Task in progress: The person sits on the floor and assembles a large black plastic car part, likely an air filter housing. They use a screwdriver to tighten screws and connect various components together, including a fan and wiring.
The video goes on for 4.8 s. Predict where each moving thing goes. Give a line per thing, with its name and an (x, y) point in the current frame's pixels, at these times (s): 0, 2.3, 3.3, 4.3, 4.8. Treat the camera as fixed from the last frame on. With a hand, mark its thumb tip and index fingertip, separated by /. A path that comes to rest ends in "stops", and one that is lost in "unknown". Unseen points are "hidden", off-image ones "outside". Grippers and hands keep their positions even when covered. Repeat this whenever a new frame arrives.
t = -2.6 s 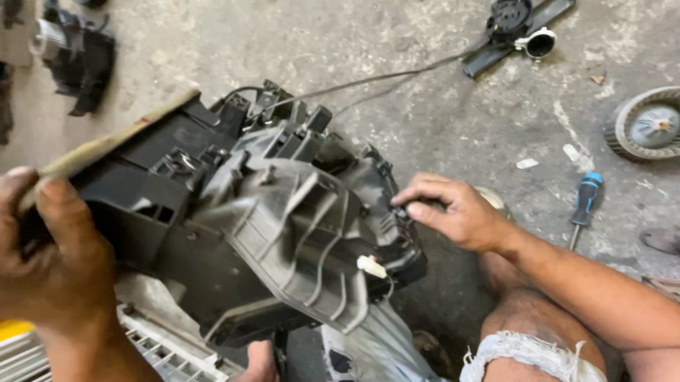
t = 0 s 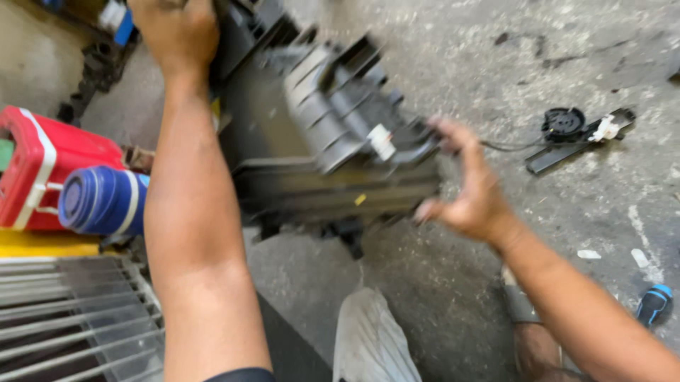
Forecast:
large black plastic car HVAC housing: (319, 133) (292, 151) (278, 173) (284, 134) (315, 125)
left hand: outside/(186, 5) outside/(145, 14) unknown
right hand: (421, 222)/(445, 127) (337, 259)/(356, 212) (353, 246)/(361, 207) (341, 218)/(359, 171) (373, 199)/(388, 170)

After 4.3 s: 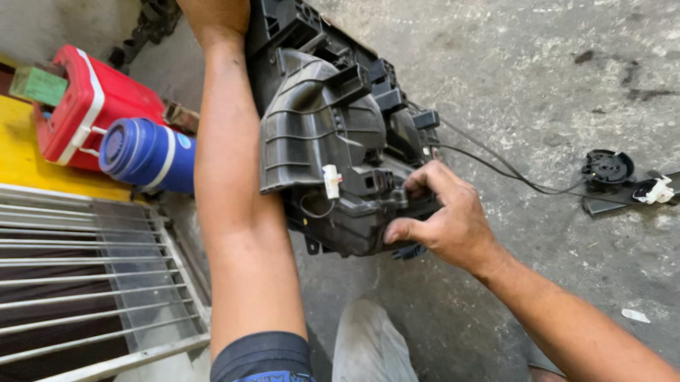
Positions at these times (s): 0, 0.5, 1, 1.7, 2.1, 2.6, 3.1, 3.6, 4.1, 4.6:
large black plastic car HVAC housing: (340, 133) (379, 133) (395, 129) (325, 141) (337, 109) (329, 102) (330, 112) (333, 127) (339, 130) (339, 138)
right hand: (384, 237)/(413, 188) (433, 232)/(450, 197) (465, 127)/(497, 103) (306, 196)/(293, 127) (318, 120)/(318, 77) (298, 132)/(310, 61) (382, 234)/(414, 187) (378, 267)/(408, 230) (376, 279)/(409, 248) (400, 266)/(419, 246)

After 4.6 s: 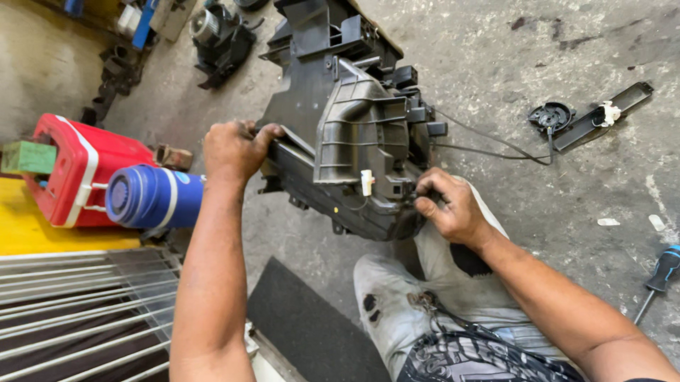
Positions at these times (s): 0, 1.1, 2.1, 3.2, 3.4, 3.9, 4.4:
large black plastic car HVAC housing: (345, 127) (349, 127) (338, 134) (337, 137) (335, 141) (331, 148) (332, 133)
left hand: (280, 126)/(255, 132) (288, 123)/(262, 131) (275, 144)/(248, 154) (259, 148)/(237, 162) (260, 153)/(238, 161) (256, 164)/(240, 175) (263, 155)/(245, 165)
right hand: (414, 205)/(423, 191) (417, 184)/(440, 193) (441, 176)/(442, 174) (425, 204)/(429, 176) (423, 214)/(431, 187) (423, 204)/(425, 179) (421, 172)/(433, 162)

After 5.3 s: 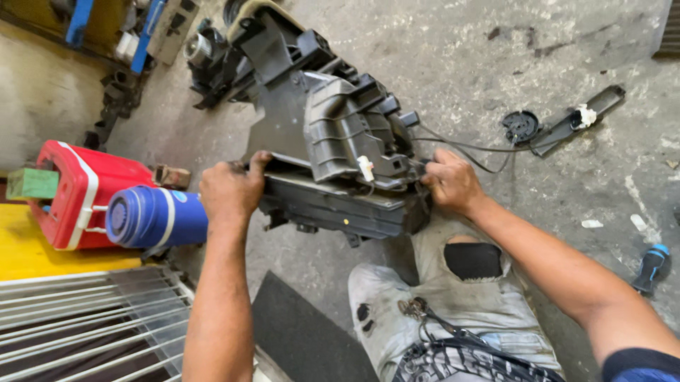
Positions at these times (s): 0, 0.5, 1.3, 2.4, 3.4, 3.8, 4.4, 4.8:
large black plastic car HVAC housing: (329, 138) (328, 136) (325, 126) (340, 99) (359, 101) (360, 96) (346, 91) (339, 103)
left hand: (266, 151)/(243, 166) (273, 153)/(250, 163) (243, 132)/(231, 146) (357, 157)/(337, 148) (346, 152)/(340, 135) (355, 160)/(353, 125) (365, 169)/(353, 137) (363, 164)/(335, 148)
right hand: (418, 180)/(432, 179) (449, 147)/(452, 136) (414, 164)/(414, 158) (406, 177)/(405, 164) (407, 191)/(412, 162) (411, 189)/(410, 165) (381, 153)/(380, 111) (357, 121)/(336, 103)

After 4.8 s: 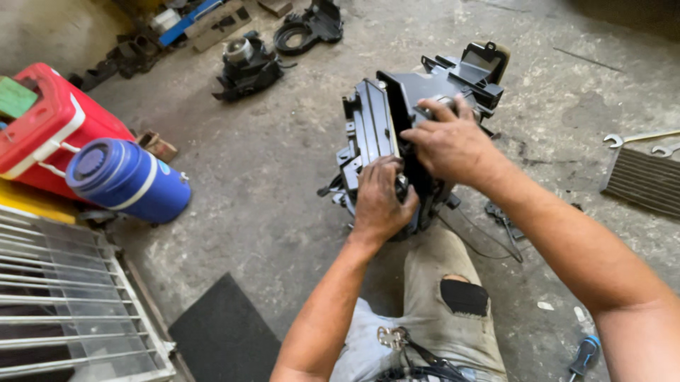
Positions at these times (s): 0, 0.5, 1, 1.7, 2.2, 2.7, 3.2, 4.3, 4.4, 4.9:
large black plastic car HVAC housing: (414, 133) (415, 131) (426, 133) (427, 142) (421, 143) (417, 143) (421, 145) (427, 148) stops
left hand: (416, 187)/(403, 165) (416, 179)/(404, 157) (410, 191)/(416, 149) (410, 210)/(398, 173) (413, 213)/(399, 172) (413, 218)/(400, 179) (414, 221)/(404, 186) (409, 189)/(404, 182) (412, 182)/(404, 176) (416, 175)/(411, 177)
right hand: (418, 153)/(405, 133) (434, 191)/(428, 182) (422, 196)/(417, 177) (401, 189)/(394, 176) (404, 180)/(399, 178) (404, 182)/(403, 176) (405, 181)/(405, 180) (401, 188)/(402, 178) (401, 188)/(405, 176) (403, 184)/(401, 172)

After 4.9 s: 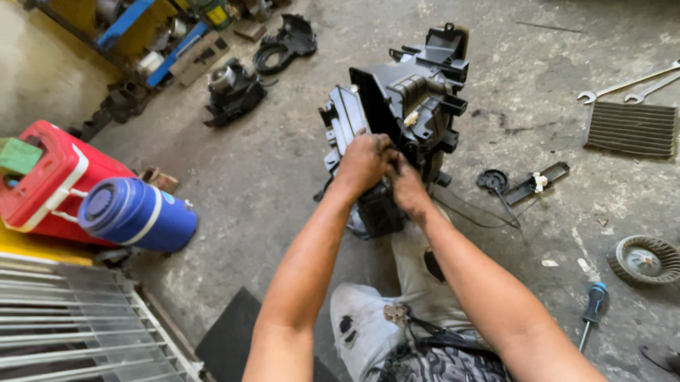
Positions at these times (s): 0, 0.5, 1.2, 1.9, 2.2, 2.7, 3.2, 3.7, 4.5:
large black plastic car HVAC housing: (398, 122) (396, 122) (397, 124) (397, 122) (397, 122) (396, 126) (395, 135) (392, 172) (435, 220)
left hand: (391, 150)/(387, 152) (399, 153)/(389, 148) (386, 160)/(386, 155) (382, 166)/(381, 155) (385, 160)/(381, 160) (381, 156)/(357, 116) (397, 186)/(370, 150) (365, 224)/(347, 207) (336, 227)/(347, 227)
right hand: (383, 161)/(380, 152) (389, 161)/(388, 153) (388, 181)/(379, 186) (388, 185)/(379, 187) (392, 195)/(382, 188) (397, 195)/(402, 180) (409, 164)/(422, 114) (427, 217)/(443, 167) (461, 293)/(486, 255)

